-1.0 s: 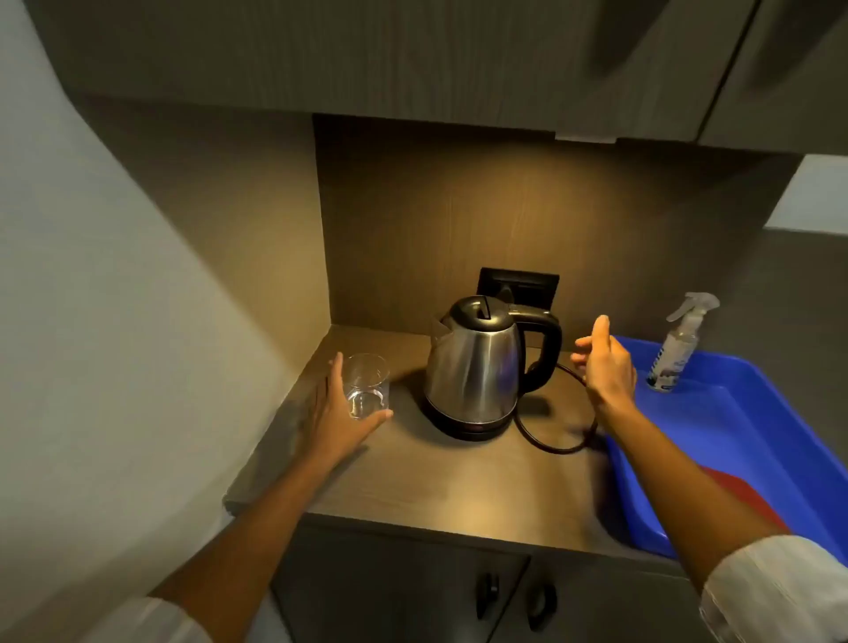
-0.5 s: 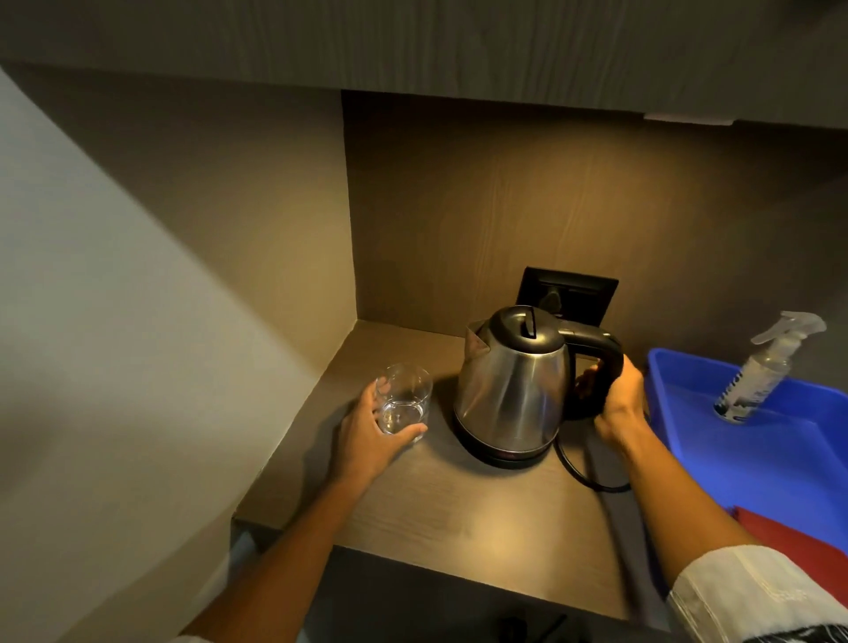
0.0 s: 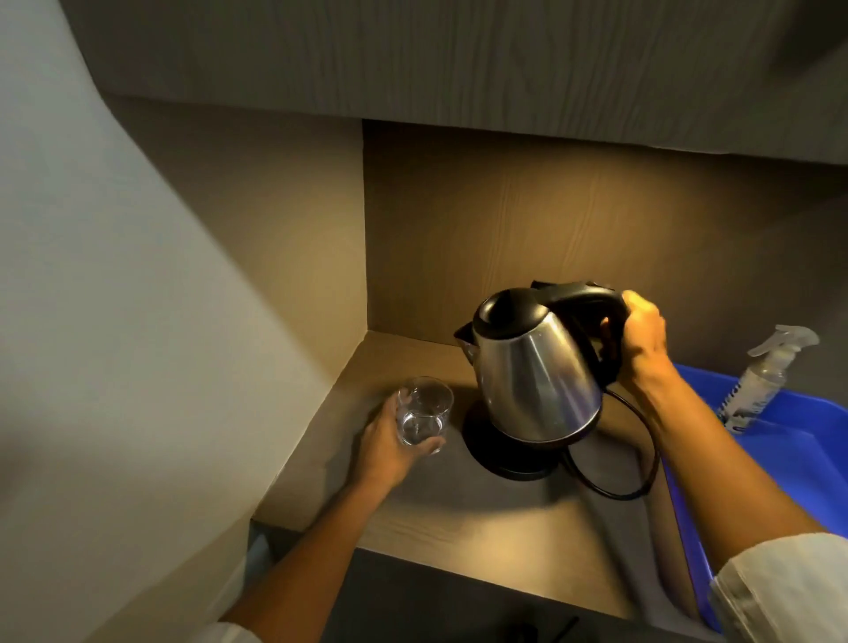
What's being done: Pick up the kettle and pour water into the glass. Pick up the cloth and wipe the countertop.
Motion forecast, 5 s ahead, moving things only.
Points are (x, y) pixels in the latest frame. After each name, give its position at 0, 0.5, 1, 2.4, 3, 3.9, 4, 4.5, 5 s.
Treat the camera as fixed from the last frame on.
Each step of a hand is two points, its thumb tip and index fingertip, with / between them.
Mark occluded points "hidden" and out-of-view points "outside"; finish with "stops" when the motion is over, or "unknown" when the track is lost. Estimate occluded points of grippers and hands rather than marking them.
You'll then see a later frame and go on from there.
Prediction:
stainless steel electric kettle: (533, 369) (531, 364) (519, 349) (527, 368) (524, 387) stops
folded red cloth: (822, 578) (822, 578) (822, 578) (822, 578) (822, 578) (822, 578) (822, 578) (840, 563) (587, 496)
left hand: (445, 443)/(402, 392) (443, 443)/(409, 390) (445, 442)/(405, 390) (445, 442)/(409, 391) (444, 442)/(402, 386) (637, 489)/(650, 467) (686, 503)/(696, 478) (778, 531)/(760, 440) (564, 469)/(540, 429)
right hand: (617, 304)/(606, 322) (554, 254)/(564, 294) (519, 242)/(536, 278) (586, 276)/(583, 309) (625, 366)/(609, 378) (706, 437)/(695, 438) (765, 486)/(753, 485) (805, 521)/outside (594, 463)/(616, 451)

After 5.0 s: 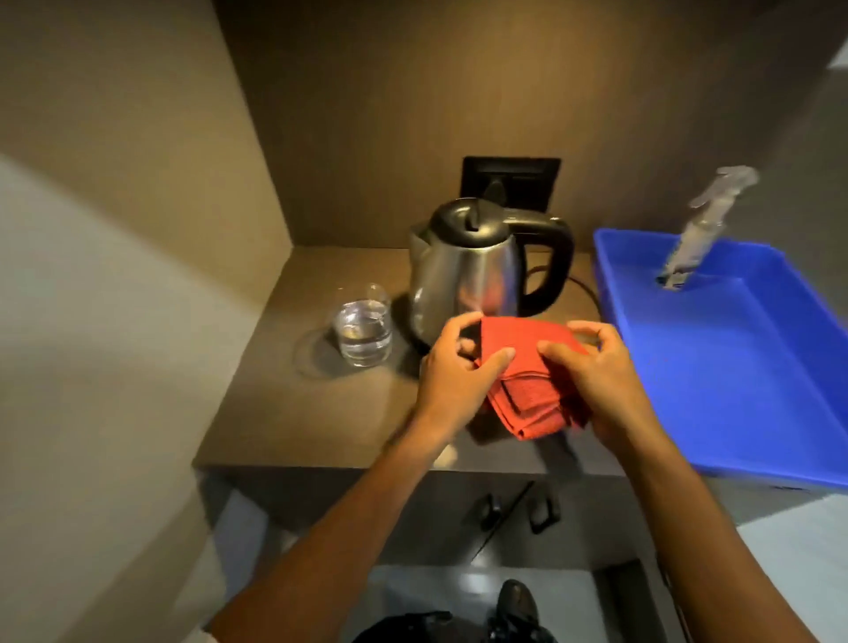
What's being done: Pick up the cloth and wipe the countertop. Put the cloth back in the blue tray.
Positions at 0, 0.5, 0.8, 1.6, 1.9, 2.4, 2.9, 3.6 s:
clear drinking glass: (362, 327) (362, 327) (363, 316) (257, 343) (291, 339) (343, 335) (335, 339) (335, 339)
folded red cloth: (530, 375) (466, 394) (416, 400) (344, 356) (381, 399) (461, 414) (483, 390) (808, 424)
left hand: (510, 353)/(483, 318) (383, 347)/(320, 307) (395, 337)/(343, 298) (293, 358)/(228, 323) (330, 357)/(264, 317) (380, 355)/(319, 317) (406, 346)/(345, 296) (746, 386)/(740, 309)
right hand: (539, 342)/(561, 327) (450, 405)/(466, 368) (391, 424)/(407, 382) (296, 388)/(294, 362) (352, 432)/(342, 399) (487, 382)/(509, 386) (511, 369)/(527, 354) (792, 393)/(785, 395)

